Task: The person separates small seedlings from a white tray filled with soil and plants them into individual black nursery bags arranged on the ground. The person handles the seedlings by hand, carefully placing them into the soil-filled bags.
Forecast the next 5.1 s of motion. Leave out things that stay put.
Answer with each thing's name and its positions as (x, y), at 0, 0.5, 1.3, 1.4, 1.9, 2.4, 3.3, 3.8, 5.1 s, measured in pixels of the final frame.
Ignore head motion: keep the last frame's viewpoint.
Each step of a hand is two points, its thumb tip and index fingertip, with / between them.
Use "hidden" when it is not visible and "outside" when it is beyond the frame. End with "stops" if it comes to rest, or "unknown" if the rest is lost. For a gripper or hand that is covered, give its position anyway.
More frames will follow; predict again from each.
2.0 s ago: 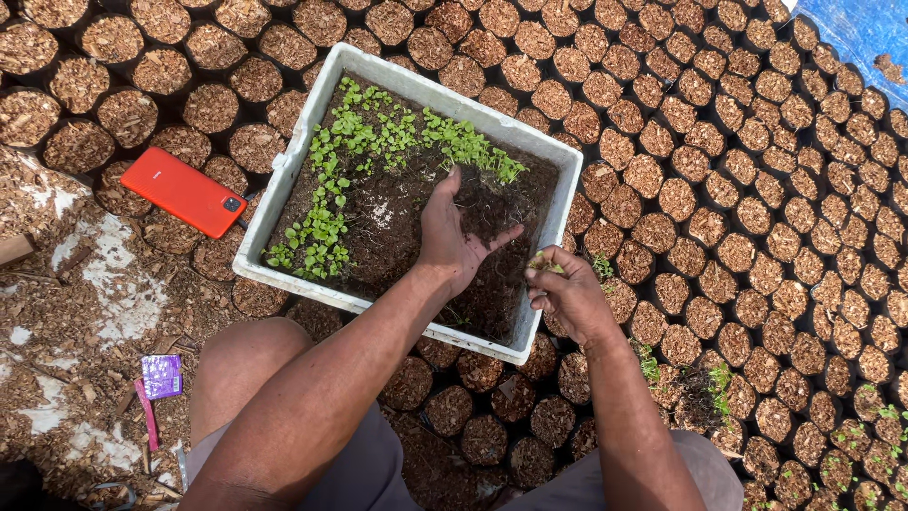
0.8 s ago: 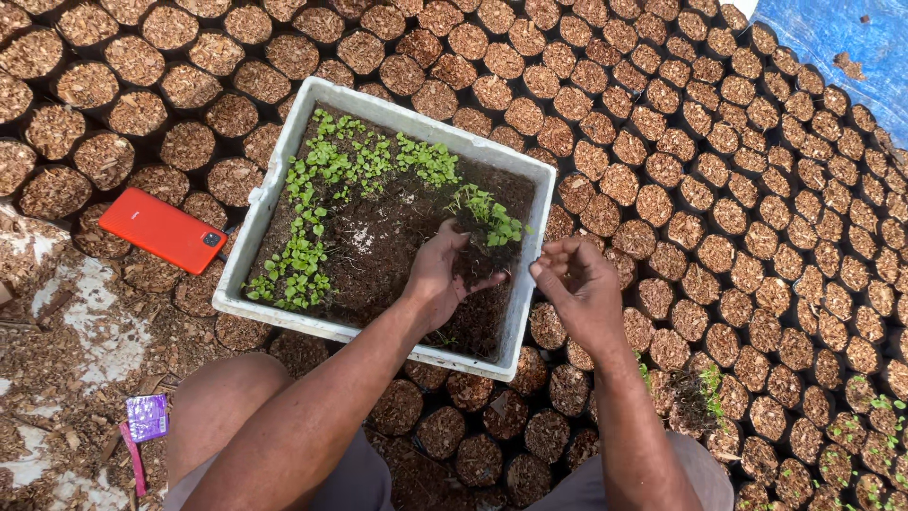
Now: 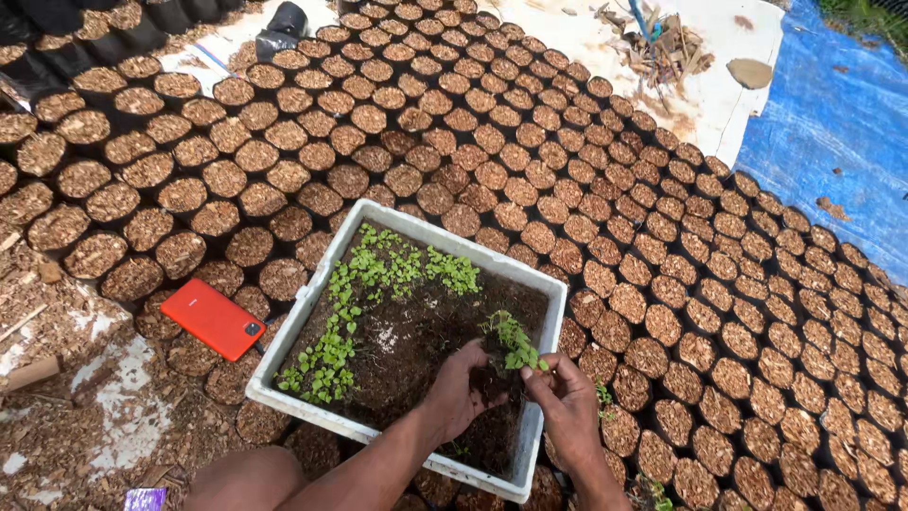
clump of seedlings with soil: (508, 355) (501, 366) (491, 368) (490, 368) (490, 367) (486, 359) (491, 363) (483, 356) (480, 353)
left hand: (486, 362)/(504, 347) (493, 382)/(508, 354) (483, 376)/(485, 363) (483, 373)/(484, 362) (482, 374)/(486, 362) (483, 367)/(478, 352) (511, 383)/(494, 359) (496, 373)/(452, 361) (495, 376)/(482, 368)
right hand: (526, 372)/(529, 378) (529, 381)/(537, 384) (526, 391)/(527, 396) (524, 389)/(524, 395) (517, 390)/(520, 402) (530, 383)/(522, 383) (539, 389)/(542, 387) (545, 386)/(553, 379) (522, 394)/(527, 378)

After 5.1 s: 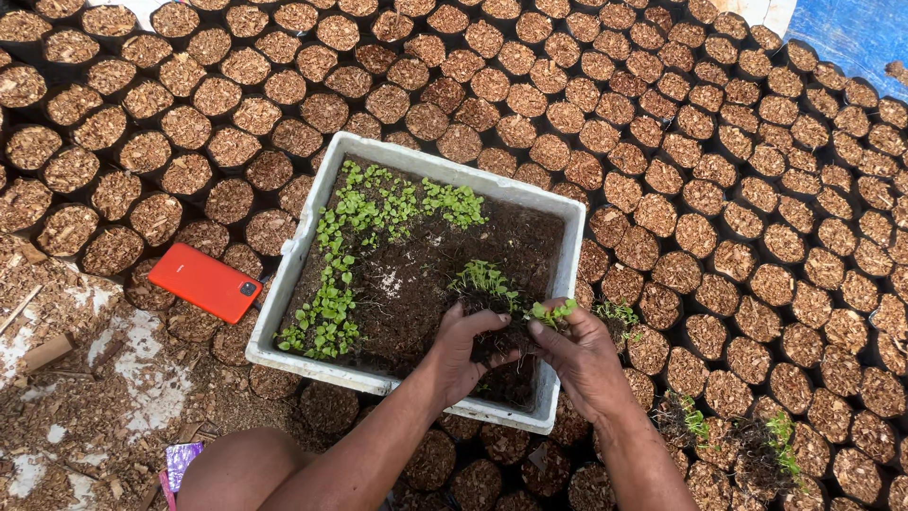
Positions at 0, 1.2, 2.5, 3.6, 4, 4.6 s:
clump of seedlings with soil: (484, 291) (480, 289) (451, 281) (476, 288) (472, 285) (483, 288)
small bunch of seedlings: (550, 315) (569, 311) (571, 318) (543, 326) (545, 323) (556, 316)
left hand: (502, 316)/(488, 306) (506, 314)/(483, 304) (478, 298)/(431, 298) (511, 307)/(464, 298) (508, 306)/(463, 295) (521, 308)/(460, 285)
right hand: (534, 330)/(539, 313) (570, 314)/(572, 300) (551, 325)/(549, 319) (517, 329)/(518, 320) (524, 326)/(523, 319) (535, 318)/(533, 312)

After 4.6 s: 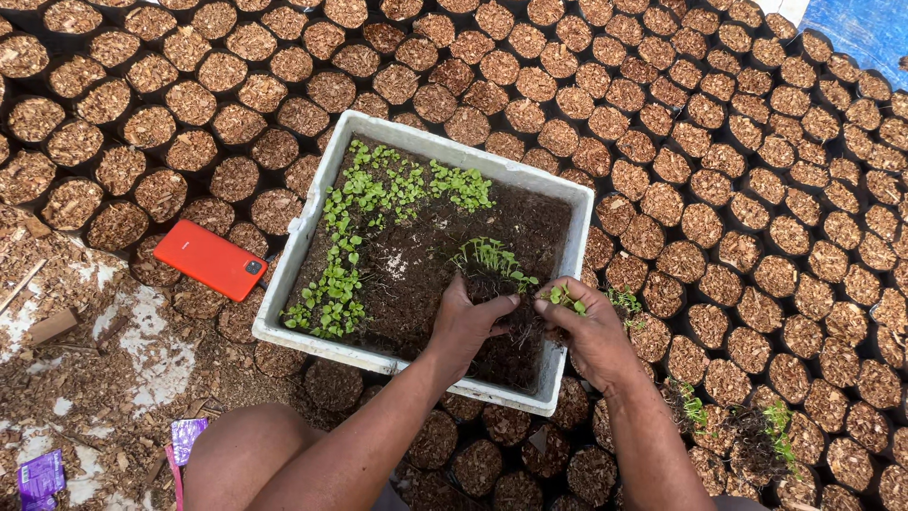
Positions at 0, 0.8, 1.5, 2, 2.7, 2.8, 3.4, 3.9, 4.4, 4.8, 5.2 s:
clump of seedlings with soil: (491, 271) (485, 271) (489, 273) (490, 269) (490, 264) (491, 261) (509, 254) (547, 283) (537, 273) stops
small bunch of seedlings: (562, 301) (547, 307) (545, 313) (567, 305) (581, 302) (612, 295) (676, 337) (662, 338) (642, 339) stops
left hand: (529, 291)/(467, 269) (522, 294)/(465, 274) (532, 294)/(476, 277) (514, 293)/(467, 273) (517, 280)/(466, 266) (520, 280)/(468, 266) (531, 283)/(480, 268) (539, 302)/(516, 284) (544, 296)/(505, 263) (546, 289)/(506, 265) (534, 279)/(529, 272)
right hand: (541, 303)/(539, 297) (524, 312)/(525, 302) (522, 315)/(526, 307) (556, 315)/(553, 309) (576, 309)/(575, 297) (604, 303)/(601, 283) (674, 351)/(676, 344) (607, 308)/(612, 285) (557, 308)/(561, 300) (544, 304)/(552, 299) (541, 304)/(546, 299)

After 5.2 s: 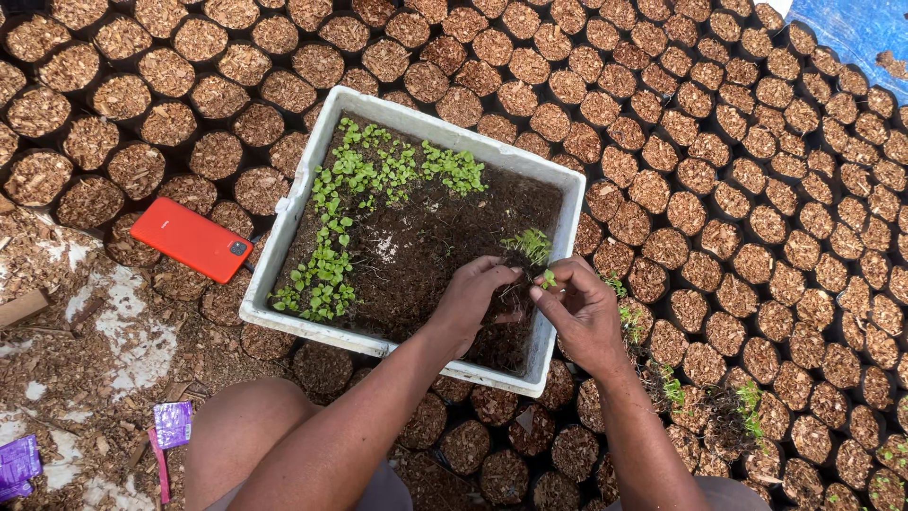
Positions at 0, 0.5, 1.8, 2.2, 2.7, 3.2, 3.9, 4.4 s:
clump of seedlings with soil: (526, 255) (536, 260) (531, 258) (542, 268) (553, 276) (545, 274) (548, 273) (543, 265)
small bunch of seedlings: (546, 280) (563, 269) (559, 289) (589, 280) (586, 284) (580, 285) (588, 285) (590, 273)
left hand: (530, 264)/(523, 257) (529, 279)/(524, 262) (521, 271)/(514, 254) (530, 280)/(529, 256) (534, 287)/(535, 264) (525, 278)/(525, 264) (531, 280)/(535, 284) (524, 267)/(525, 267)
right hand: (534, 289)/(539, 284) (561, 281)/(564, 274) (544, 294)/(550, 291) (578, 288)/(581, 283) (561, 291)/(564, 284) (561, 290)/(564, 284) (570, 290)/(574, 285) (589, 282)/(590, 274)

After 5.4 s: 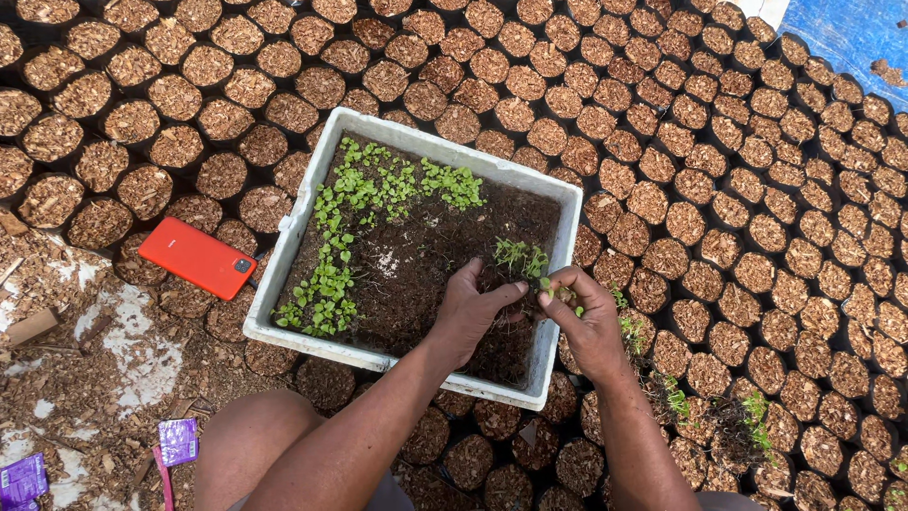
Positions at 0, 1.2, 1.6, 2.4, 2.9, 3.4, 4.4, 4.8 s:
left hand: (535, 283)/(487, 259) (549, 275)/(497, 253) (515, 279)/(472, 263) (540, 299)/(496, 263) (547, 298)/(512, 258) (564, 310)/(512, 262) (534, 283)/(516, 271) (533, 286)/(520, 256)
right hand: (542, 294)/(543, 295) (551, 303)/(554, 299) (571, 304)/(569, 296) (549, 299)/(554, 295) (542, 297)/(546, 292) (543, 300)/(543, 295) (545, 280)/(543, 275) (548, 276)/(544, 269)

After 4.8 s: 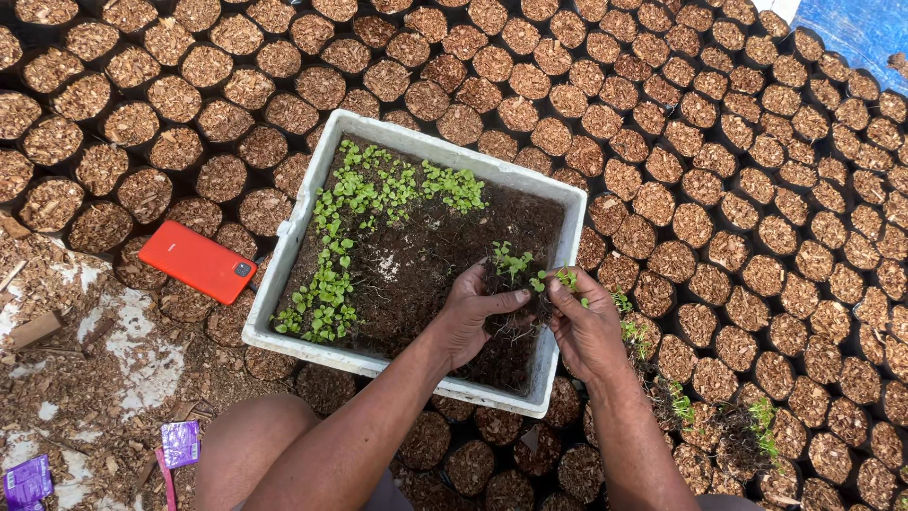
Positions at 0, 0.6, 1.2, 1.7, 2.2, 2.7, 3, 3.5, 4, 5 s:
clump of seedlings with soil: (509, 274) (509, 280) (495, 271) (475, 248) (517, 280) (519, 281) (505, 267) (491, 254) (518, 277) (517, 273)
small bunch of seedlings: (563, 282) (564, 284) (566, 282) (586, 293) (557, 285) (563, 297) (561, 290) (595, 292) (560, 290) (560, 291)
left hand: (535, 294)/(522, 261) (545, 290)/(527, 261) (528, 282)/(518, 261) (495, 257)/(490, 242) (543, 296)/(529, 275) (544, 294)/(531, 270) (529, 279)/(504, 256) (511, 261)/(491, 245) (536, 295)/(531, 275) (536, 287)/(527, 267)
right hand: (550, 282)/(546, 275) (550, 282)/(542, 274) (559, 280)/(555, 267) (580, 294)/(573, 284) (564, 292)/(559, 281) (537, 299)/(543, 298) (548, 299)/(549, 294) (601, 290)/(602, 281) (549, 297)/(550, 290) (542, 297)/(545, 293)

